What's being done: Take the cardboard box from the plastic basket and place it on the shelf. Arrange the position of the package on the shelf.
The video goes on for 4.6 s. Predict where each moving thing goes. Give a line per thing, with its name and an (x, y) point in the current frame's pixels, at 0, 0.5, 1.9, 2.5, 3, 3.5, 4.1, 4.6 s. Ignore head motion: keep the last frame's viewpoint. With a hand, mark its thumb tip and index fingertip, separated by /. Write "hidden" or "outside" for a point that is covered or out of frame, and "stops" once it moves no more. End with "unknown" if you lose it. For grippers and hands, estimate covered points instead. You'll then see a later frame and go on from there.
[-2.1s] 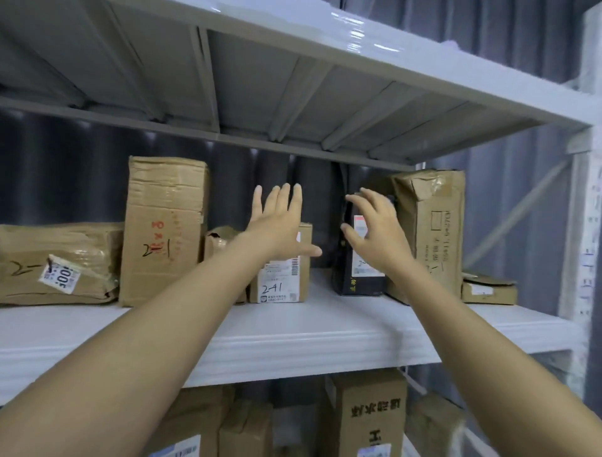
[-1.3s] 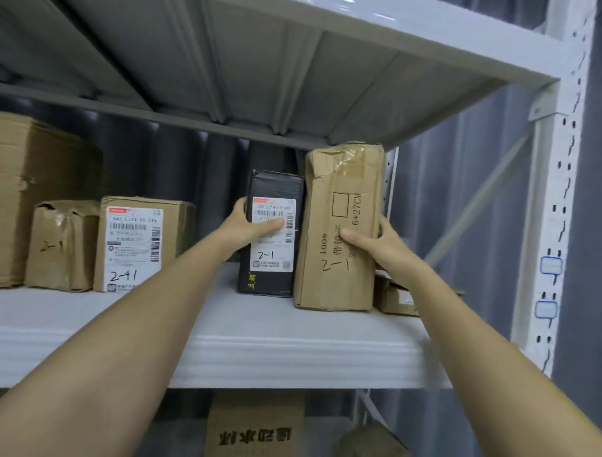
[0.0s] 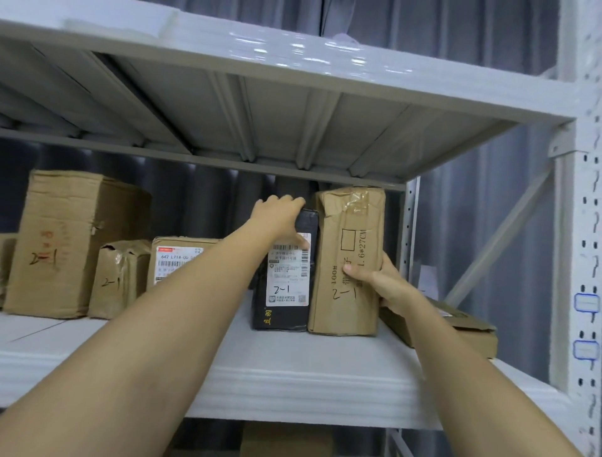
black box with white label: (287, 270) (252, 265) (246, 311) stops
tall taped cardboard box with printed square: (347, 261) (316, 257) (309, 312) stops
flat cardboard box with loose lid: (451, 330) (451, 330) (372, 316) (385, 324) stops
left hand: (309, 247)/(301, 207) (278, 239)/(269, 200) (368, 273)/(372, 247) outside outside outside outside outside
right hand: (341, 268)/(356, 249) (312, 266)/(335, 244) (380, 324)/(365, 299) outside outside/(382, 456) outside outside outside/(343, 451)

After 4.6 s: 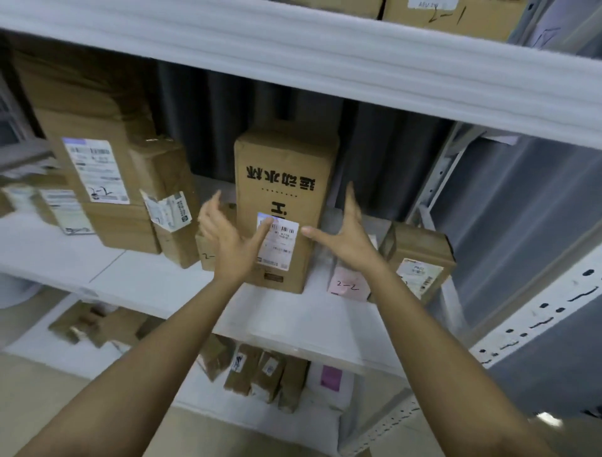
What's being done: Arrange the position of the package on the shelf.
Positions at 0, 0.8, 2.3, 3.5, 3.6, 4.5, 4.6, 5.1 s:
tall cardboard box with bold Chinese print: (280, 209) (309, 208) (83, 168) stops
small taped cardboard box with green print marked 2-2: (212, 240) (214, 233) (244, 245) stops
narrow upright cardboard box with wraparound label: (169, 203) (169, 203) (169, 203) (227, 207) (222, 204) (223, 210) stops
very tall cardboard box with crumpled top: (94, 155) (94, 155) (94, 155) (157, 162) (161, 163) (170, 165) stops
small upright cardboard box with large barcode label: (66, 207) (66, 207) (66, 207) (66, 207) (66, 207) (54, 203) (61, 204) (71, 204)
left hand: (272, 217)/(222, 194) (257, 233)/(252, 206) (74, 164)/(24, 141) (141, 169)/(144, 159) (142, 174)/(142, 159) (9, 202)/(10, 180) (16, 202)/(25, 177) (19, 198)/(39, 179)
right hand: (301, 229)/(349, 183) (315, 232)/(356, 193) (112, 178)/(154, 133) (195, 195)/(245, 169) (187, 193)/(253, 170) (45, 207)/(34, 161) (49, 207)/(39, 162) (55, 206)/(65, 165)

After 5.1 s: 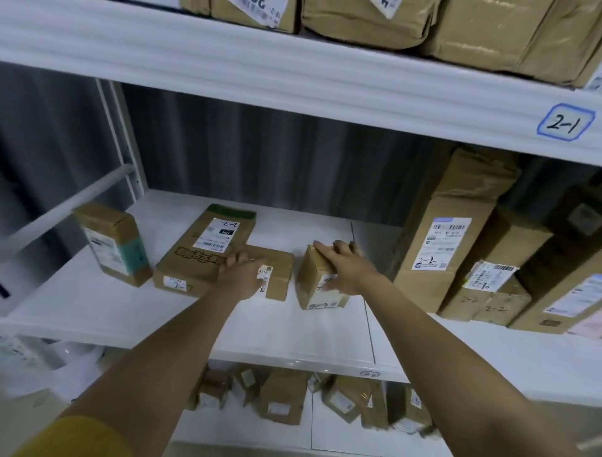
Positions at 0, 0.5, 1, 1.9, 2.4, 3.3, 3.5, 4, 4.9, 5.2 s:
small upright cardboard box with large barcode label: (322, 279) (320, 274) (358, 271) (371, 274) stops
small low cardboard box with green-white label: (266, 273) (270, 275) (312, 271) (309, 270) (306, 266) (314, 275) stops
long flat cardboard box with green end: (207, 249) (207, 249) (207, 249) (210, 249) (247, 242) (259, 245) stops
cardboard box with teal tape: (113, 244) (113, 244) (113, 244) (113, 244) (113, 244) (113, 244) (121, 245) (169, 244) (186, 243) (171, 241)
left hand: (264, 279)/(266, 253) (270, 278)/(272, 258) (312, 280)/(312, 255) (189, 280)/(190, 258) (238, 269)/(238, 253) (111, 283)/(120, 274) (66, 266)/(62, 251) (101, 243)/(100, 224) (133, 257)/(140, 237) (144, 264)/(149, 243)
right hand: (323, 286)/(315, 239) (311, 275)/(314, 240) (351, 271)/(355, 238) (249, 279)/(249, 249) (292, 280)/(286, 257) (142, 256)/(146, 226) (73, 224)/(92, 184) (158, 224)/(148, 214) (194, 227)/(183, 208) (192, 235)/(184, 203)

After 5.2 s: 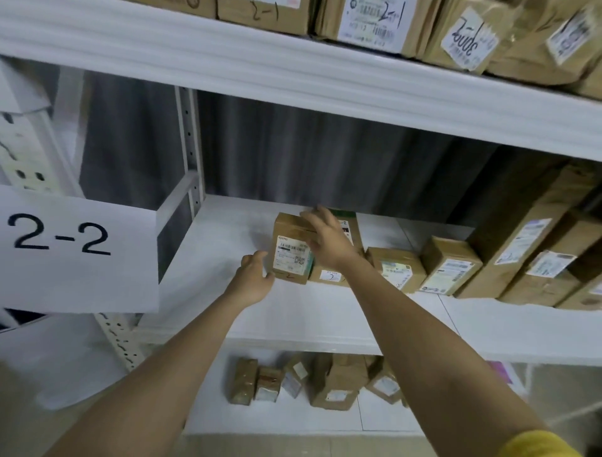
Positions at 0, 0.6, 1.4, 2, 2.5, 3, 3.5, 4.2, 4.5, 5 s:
cardboard box with teal tape: (293, 248) (327, 264) hidden hidden hidden hidden hidden hidden hidden hidden
long narrow taped cardboard box: hidden (475, 371) (475, 371) (475, 371) (475, 371) (478, 367) (476, 366) (471, 360) (473, 363) (470, 358)
left hand: (272, 270)/(265, 250) (428, 341)/(421, 334) (564, 411)/(561, 416) (562, 448)/(545, 440) (502, 412)/(487, 391) (501, 398)/(497, 374) (489, 392)/(495, 369) (485, 383)/(490, 361) (488, 383)/(493, 364) (481, 388)/(475, 365)
right hand: (311, 241)/(300, 212) (468, 381)/(456, 360) outside (594, 448)/(588, 451) (523, 410)/(510, 397) (501, 401)/(501, 377) (501, 390)/(492, 374) (504, 392)/(494, 377) (504, 393)/(494, 378) (499, 397)/(496, 383)

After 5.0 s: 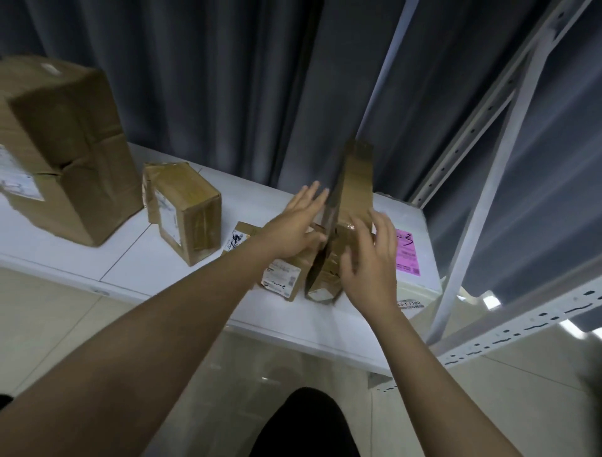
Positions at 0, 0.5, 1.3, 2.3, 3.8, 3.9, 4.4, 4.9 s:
small cardboard box with 207 sticker: (287, 269) (282, 257) (282, 252) (235, 223) stops
small flat cardboard box with scribbled sticker: (242, 240) (242, 251) (253, 248) (231, 250) stops
small crumpled cardboard box with barcode label: (158, 184) (158, 184) (158, 184) (161, 177) (157, 211) stops
left hand: (323, 233)/(325, 185) (236, 292)/(239, 257) (253, 281)/(256, 254) (161, 198)/(150, 174) (174, 192)/(169, 167) (174, 195)/(167, 168) (176, 193)/(167, 175) (175, 186)/(166, 169)
right hand: (350, 249)/(351, 216) (259, 258)/(275, 220) (269, 242)/(280, 217) (175, 205)/(191, 172) (206, 213)/(202, 178) (210, 214)/(202, 179) (219, 213)/(207, 178) (205, 214)/(205, 176)

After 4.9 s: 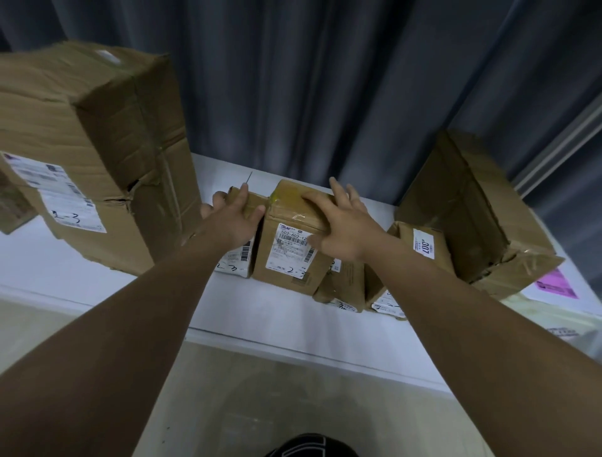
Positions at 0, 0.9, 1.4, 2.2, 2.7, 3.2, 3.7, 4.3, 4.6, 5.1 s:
large dented cardboard box marked 2-3: (99, 155) (117, 172) (144, 169) (170, 164) (168, 146) stops
small cardboard box with blue-striped label: hidden hidden (21, 187) (21, 187) (21, 187) (15, 193) (24, 189) (55, 191) (51, 194) (64, 199)
small cardboard box with red-printed tape: (13, 205) (13, 205) (13, 205) (13, 205) (13, 205) outside (37, 190) (57, 186) (58, 190) (87, 195)
left hand: (263, 202)/(244, 180) outside (48, 127)/(28, 128) (83, 132)/(53, 116) outside outside outside outside outside (1, 188)/(13, 160)
right hand: (309, 237)/(304, 188) (28, 172)/(33, 58) (98, 158)/(92, 74) (114, 132)/(109, 48) (6, 264)/outside outside/(7, 147) (2, 179)/(9, 161) (32, 184)/(64, 158) (38, 196)/(40, 153) (44, 192)/(55, 153)

